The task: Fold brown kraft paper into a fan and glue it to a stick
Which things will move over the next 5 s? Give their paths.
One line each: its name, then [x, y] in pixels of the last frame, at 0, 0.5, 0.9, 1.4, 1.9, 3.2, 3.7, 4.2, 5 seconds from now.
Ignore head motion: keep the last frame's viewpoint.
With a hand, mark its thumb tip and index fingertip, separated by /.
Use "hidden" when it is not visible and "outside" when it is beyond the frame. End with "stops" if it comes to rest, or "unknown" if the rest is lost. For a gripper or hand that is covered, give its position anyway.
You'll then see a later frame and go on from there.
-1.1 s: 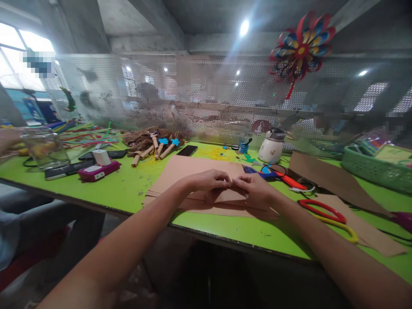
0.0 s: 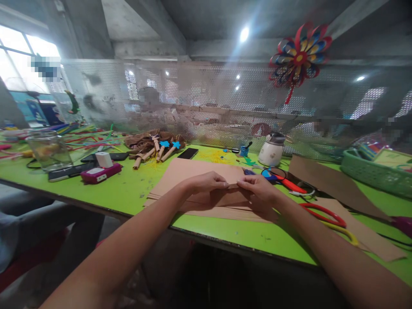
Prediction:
small folded brown kraft paper: [232, 192] [233, 194] [230, 195] [231, 197] [232, 196] [231, 197] [232, 191] [241, 186] [236, 201]
left hand: [231, 187]/[222, 194] [232, 189]/[223, 198] [232, 191]/[224, 199] [230, 192]/[222, 197] [227, 191]/[224, 196] [235, 188]/[223, 192] [225, 186]/[224, 189] [231, 185]/[232, 187] [230, 172]/[230, 178]
right hand: [238, 183]/[244, 192] [238, 186]/[246, 195] [236, 191]/[237, 198] [235, 192]/[238, 198] [239, 192]/[240, 198] [240, 190]/[242, 197] [246, 182]/[245, 190] [248, 188]/[236, 172] [235, 190]/[237, 198]

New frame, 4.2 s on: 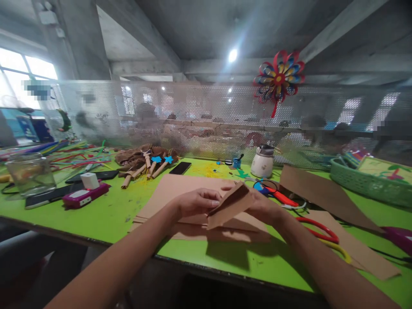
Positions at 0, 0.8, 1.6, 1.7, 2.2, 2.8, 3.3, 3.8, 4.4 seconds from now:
small folded brown kraft paper: [230, 206] [227, 222] [217, 221] [217, 222] [219, 223] [220, 220] [219, 220] [221, 223] [220, 227]
left hand: [219, 207]/[222, 207] [220, 191]/[221, 197] [211, 216]/[213, 214] [214, 216]/[215, 214] [215, 217]/[216, 219] [205, 222]/[213, 218] [204, 223]/[217, 218] [206, 218]/[219, 218] [208, 218]/[218, 217]
right hand: [236, 209]/[225, 191] [226, 210]/[228, 218] [220, 215]/[219, 217] [219, 215]/[218, 217] [221, 217]/[219, 217] [230, 220]/[226, 222] [235, 220]/[229, 222] [236, 220]/[231, 221] [226, 224]/[225, 222]

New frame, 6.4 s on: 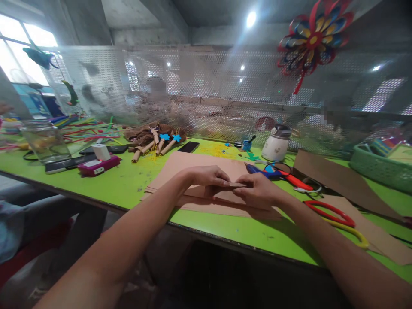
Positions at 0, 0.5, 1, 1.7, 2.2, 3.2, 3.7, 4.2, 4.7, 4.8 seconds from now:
small folded brown kraft paper: [230, 190] [233, 186] [234, 187] [235, 189] [236, 186] [233, 190] [234, 187] [234, 182] stops
left hand: [232, 187]/[229, 193] [234, 184]/[231, 189] [235, 183]/[234, 187] [237, 186]/[232, 190] [231, 186]/[227, 192] [233, 187]/[231, 190] [231, 185]/[226, 190] [225, 180]/[219, 185] stops
right hand: [238, 192]/[234, 191] [242, 174]/[237, 186] [239, 178]/[245, 188] [238, 185]/[240, 191] [245, 180]/[249, 188] [236, 187]/[239, 195] [240, 184]/[242, 191] [246, 179]/[248, 188] stops

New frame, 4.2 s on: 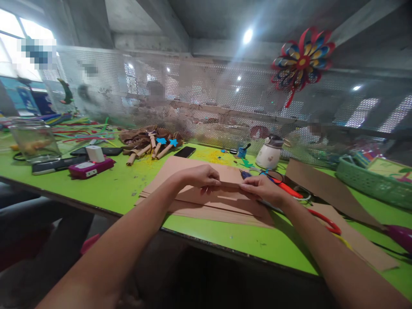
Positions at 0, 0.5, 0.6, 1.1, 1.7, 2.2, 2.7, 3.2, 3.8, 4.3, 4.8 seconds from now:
small folded brown kraft paper: [230, 189] [230, 188] [230, 186] [245, 177] [234, 190] [226, 202] stops
left hand: [221, 186]/[216, 191] [219, 186]/[216, 191] [220, 185]/[216, 189] [226, 180]/[220, 185] [227, 175]/[230, 178] [222, 197]/[224, 197] [225, 201]/[221, 201] [221, 199]/[221, 200] [220, 198]/[224, 200] stops
right hand: [241, 186]/[244, 195] [242, 186]/[245, 195] [242, 186]/[244, 194] [248, 187]/[240, 171] [239, 191]/[236, 192] [229, 201]/[227, 202] [227, 200]/[227, 205] [230, 200]/[230, 204] [236, 204]/[231, 204] stops

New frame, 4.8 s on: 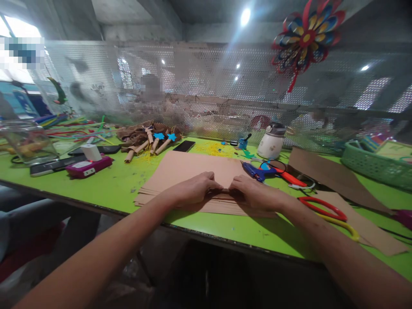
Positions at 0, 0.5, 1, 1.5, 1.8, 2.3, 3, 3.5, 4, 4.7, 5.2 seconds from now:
small folded brown kraft paper: [225, 194] [226, 194] [221, 194] [215, 187] [216, 187] [222, 188] [231, 184] [230, 184] stops
left hand: [218, 192]/[226, 193] [217, 193]/[224, 194] [217, 184]/[222, 184] [223, 182]/[219, 190] [225, 182]/[223, 193] [229, 186]/[230, 191] [228, 186]/[228, 187] [231, 185]/[230, 186] [224, 185]/[223, 186] [226, 183]/[226, 186] [218, 182]/[220, 186]
right hand: [237, 197]/[232, 196] [244, 194]/[230, 193] [229, 196]/[230, 197] [225, 194]/[226, 188] [222, 199]/[226, 188] [229, 182]/[226, 178] [235, 181]/[237, 185] [232, 183]/[231, 185] [234, 181]/[235, 187] [233, 181]/[236, 184] [239, 178]/[241, 185]

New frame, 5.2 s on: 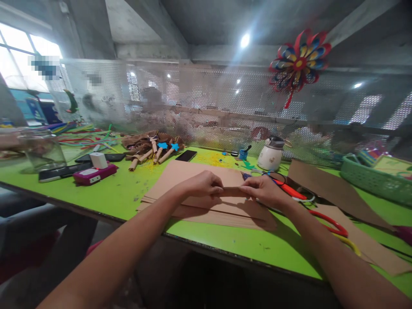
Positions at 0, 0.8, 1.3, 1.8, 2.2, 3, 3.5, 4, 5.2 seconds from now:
small folded brown kraft paper: [232, 191] [232, 184] [232, 185] [241, 181] [243, 190] [231, 203] stops
left hand: [220, 192]/[222, 196] [222, 183]/[215, 191] [222, 186]/[217, 191] [227, 183]/[230, 188] [235, 198]/[241, 207] [229, 199]/[231, 200] [223, 199]/[226, 200] [228, 206]/[225, 205] [223, 202]/[226, 205]
right hand: [240, 189]/[242, 195] [246, 182]/[247, 186] [246, 183]/[248, 187] [250, 184]/[241, 175] [244, 195]/[238, 195] [234, 203]/[232, 205] [233, 203]/[230, 205] [230, 205]/[229, 206] [238, 205]/[235, 206]

